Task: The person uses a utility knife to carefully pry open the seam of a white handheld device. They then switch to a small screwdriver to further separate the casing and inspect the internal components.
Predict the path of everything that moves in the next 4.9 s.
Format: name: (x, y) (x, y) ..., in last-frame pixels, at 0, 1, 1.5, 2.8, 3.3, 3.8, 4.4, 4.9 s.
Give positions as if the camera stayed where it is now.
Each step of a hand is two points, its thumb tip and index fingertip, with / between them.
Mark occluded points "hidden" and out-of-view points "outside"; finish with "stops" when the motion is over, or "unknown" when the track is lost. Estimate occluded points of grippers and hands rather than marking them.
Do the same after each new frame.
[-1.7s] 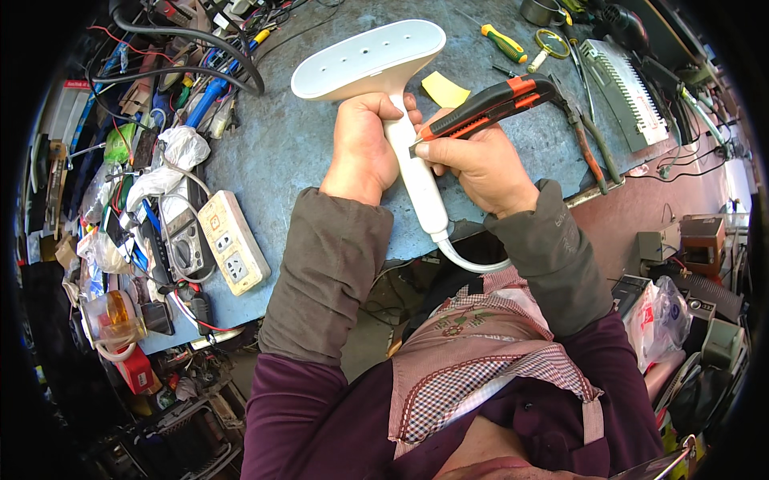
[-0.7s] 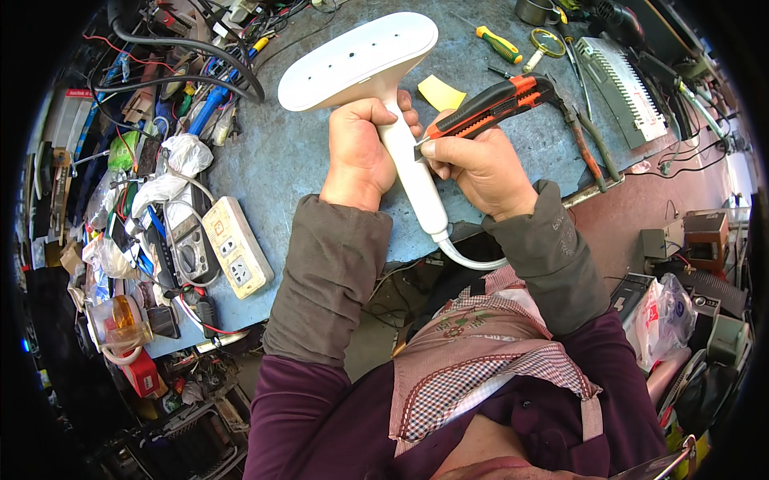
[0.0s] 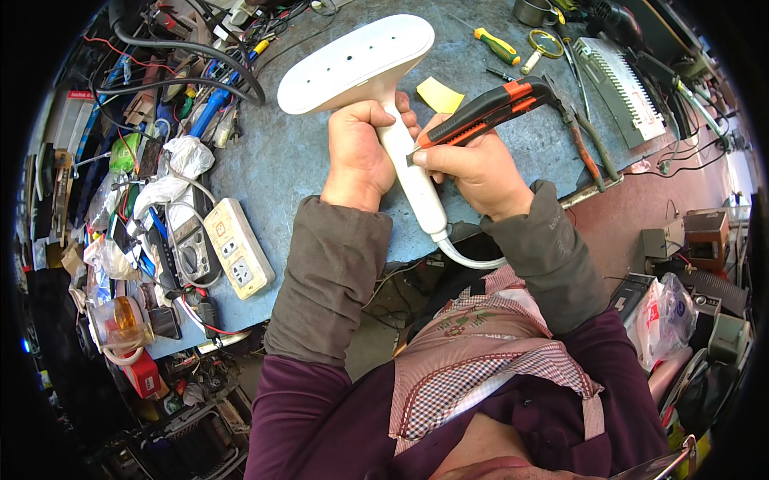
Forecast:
white handheld garment steamer: (393, 124) (392, 122) (391, 122) (383, 116) (382, 118) (383, 119) (379, 110) (376, 114)
orange and black utility knife: (481, 114) (484, 109) (480, 108) (501, 90) (492, 93) stops
left hand: (384, 116)/(397, 87) (382, 112)/(397, 91) (382, 111)/(395, 93) (372, 103)/(390, 69) (371, 108)/(393, 67) (371, 105)/(394, 66) (369, 104)/(386, 70) (366, 105)/(379, 81)
right hand: (422, 156)/(423, 156) (422, 146)/(420, 148) (423, 143)/(420, 146) (478, 94)/(463, 100) (400, 194)/(417, 148) (407, 179)/(420, 145) (501, 124)/(500, 116) (551, 95)/(549, 95)

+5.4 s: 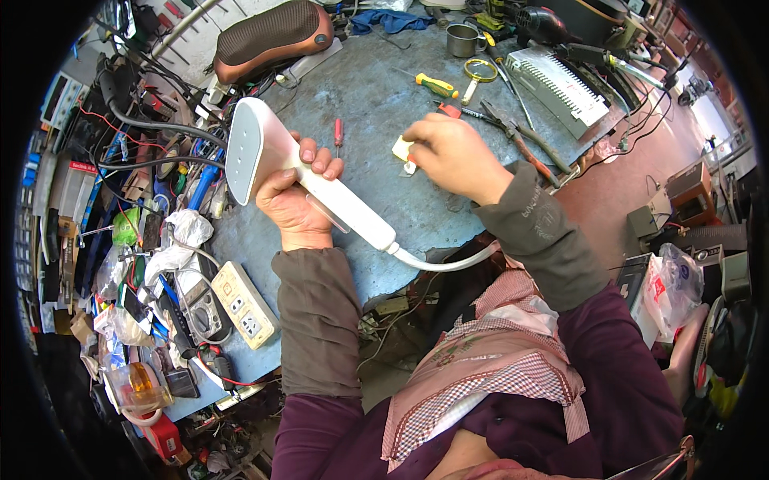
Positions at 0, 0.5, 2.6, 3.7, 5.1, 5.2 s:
white handheld garment steamer: (306, 178) (322, 171) (345, 176) stops
small red-handled screwdriver: (339, 136) (345, 134) (393, 176) (404, 187) (419, 183) (423, 173)
left hand: (287, 181)/(294, 135) (306, 162)/(316, 131) (337, 158)/(342, 148) stops
right hand: (415, 145)/(410, 139) (354, 139)/(360, 135) (373, 192)/(373, 184) (386, 205)/(386, 197) (397, 196)/(393, 190) (407, 181)/(397, 173)

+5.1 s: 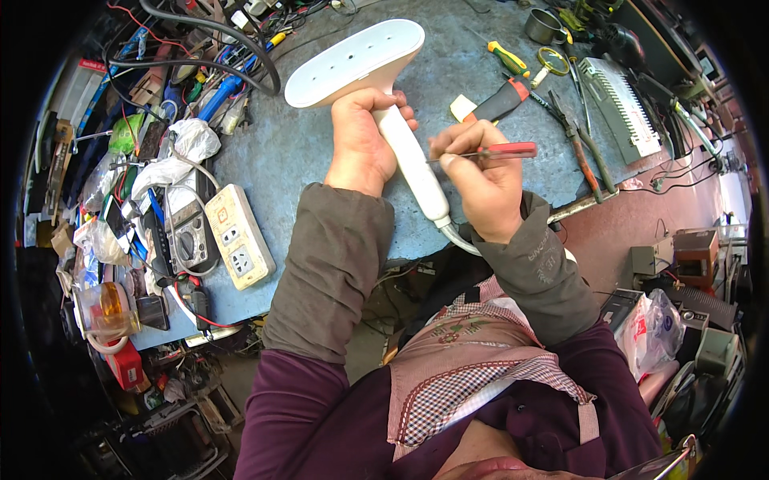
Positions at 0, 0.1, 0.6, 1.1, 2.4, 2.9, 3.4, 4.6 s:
white handheld garment steamer: (388, 116) (388, 115) (388, 114) (389, 114) (389, 113) (392, 112) (410, 97) (440, 82)
small red-handled screwdriver: (490, 151) (499, 142) (433, 138) (428, 132) (493, 113) (454, 126) (463, 121) (479, 151)
left hand: (387, 96)/(394, 84) (387, 95)/(395, 85) (386, 93)/(395, 81) (386, 92)/(394, 78) (387, 92)/(399, 81) (390, 96)/(401, 79) (434, 112)/(425, 79) (457, 117)/(447, 80)
right hand: (448, 156)/(445, 148) (464, 143)/(455, 132) (425, 178)/(427, 157) (421, 173)/(423, 153) (466, 112)/(458, 126) (416, 157)/(426, 151) (440, 145)/(427, 133) (445, 162)/(451, 148)

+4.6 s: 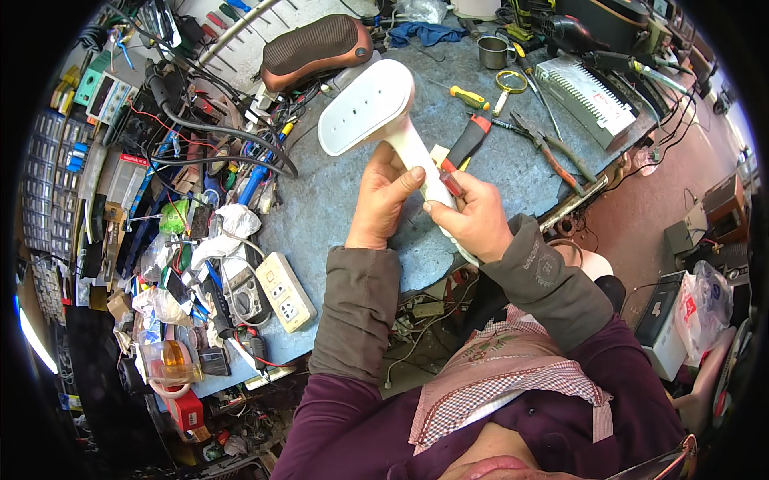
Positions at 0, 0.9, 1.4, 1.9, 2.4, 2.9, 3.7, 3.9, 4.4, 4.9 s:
white handheld garment steamer: (406, 144) (415, 146) (395, 154) (380, 167) (382, 167) (398, 170) (404, 171) stops
small red-handled screwdriver: (454, 188) (458, 181) (431, 216) (449, 223) (444, 234) (455, 176) (520, 172) (517, 217) (515, 223) (470, 223)
left hand: (423, 169)/(414, 139) (437, 171)/(416, 142) (420, 183)/(418, 145) (390, 207)/(412, 158) (391, 203)/(417, 154) (418, 180)/(417, 162) (416, 167)/(418, 162) (412, 161)/(410, 156) (395, 167)/(383, 159) (423, 193)/(423, 191)
right hand: (428, 206)/(432, 193) (438, 202)/(437, 187) (435, 217)/(436, 191) (427, 233)/(439, 208) (424, 233)/(436, 211) (441, 194)/(449, 193) (498, 171)/(494, 160) (511, 227)/(506, 176) (516, 235)/(509, 225) (477, 231)/(466, 218)

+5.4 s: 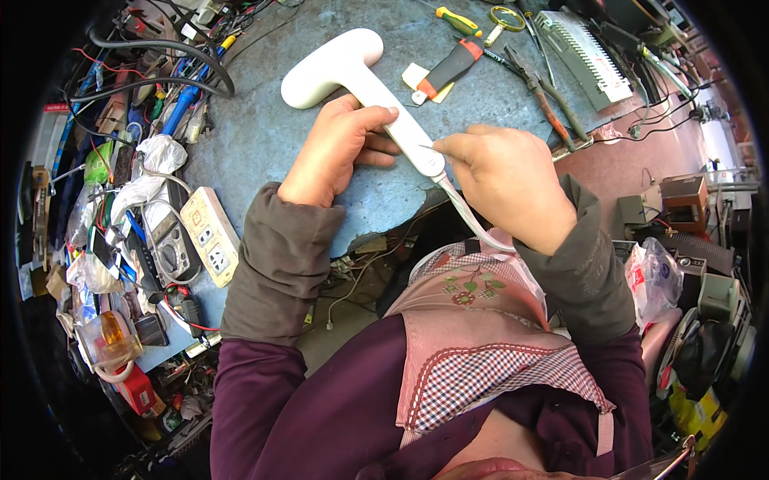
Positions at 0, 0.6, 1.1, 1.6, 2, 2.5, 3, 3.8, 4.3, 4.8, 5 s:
small red-handled screwdriver: (433, 148) (428, 149) (443, 145) (448, 145) (441, 142) (441, 152) (438, 149) (466, 156) (448, 161) stops
left hand: (395, 109)/(397, 111) (395, 110)/(397, 110) (395, 109)/(397, 109) (419, 135)/(386, 92) (411, 136)/(381, 94) (391, 116)/(385, 100) (406, 130)/(386, 104) (393, 102)/(384, 99) (352, 72)/(377, 83) (354, 75)/(380, 83) (356, 75)/(383, 86)
right hand: (459, 158)/(451, 153) (453, 171)/(450, 166) (465, 165)/(452, 150) (453, 157)/(446, 143) (450, 159)/(444, 146) (447, 163)/(443, 153) (447, 163)/(443, 154) (469, 165)/(467, 159) (472, 175)/(456, 159) (463, 189)/(456, 170) (470, 194)/(466, 185)

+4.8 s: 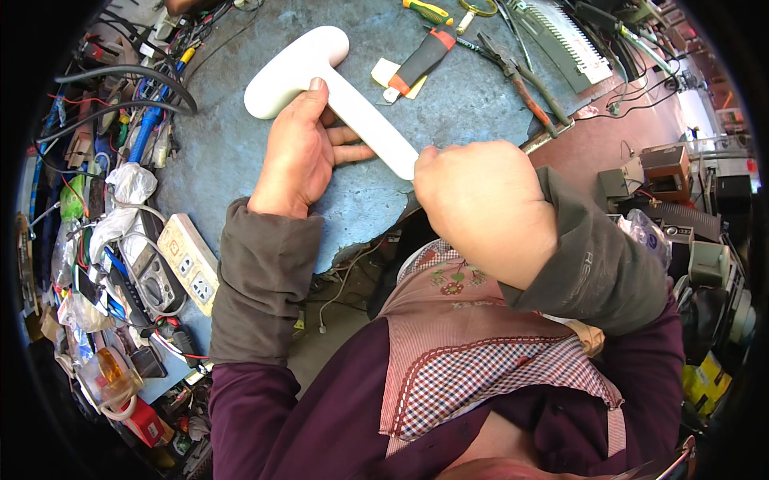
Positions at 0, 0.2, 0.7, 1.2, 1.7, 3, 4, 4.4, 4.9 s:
white handheld garment steamer: (338, 94) (339, 92) (342, 90) (328, 109) (323, 109) (324, 106) (303, 111) (312, 106) (313, 106)
small red-handled screwdriver: (428, 158) (428, 157) (429, 156) (401, 177) (372, 206) (380, 203) (374, 194) (391, 192) (391, 186)
left hand: (318, 78)/(347, 82) (320, 78)/(351, 85) (323, 80)/(353, 86) (298, 85)/(331, 88) (293, 83)/(338, 100) (293, 87)/(336, 104) (275, 88)/(318, 100) (277, 91)/(326, 93) (276, 88)/(327, 93)
right hand: (446, 188)/(437, 169) (453, 193)/(448, 183) (446, 155)/(434, 150) (419, 172)/(404, 166) (384, 214)/(367, 211) (397, 209)/(379, 205) (392, 211)/(376, 200) (411, 205)/(405, 200) (424, 204)/(415, 201)

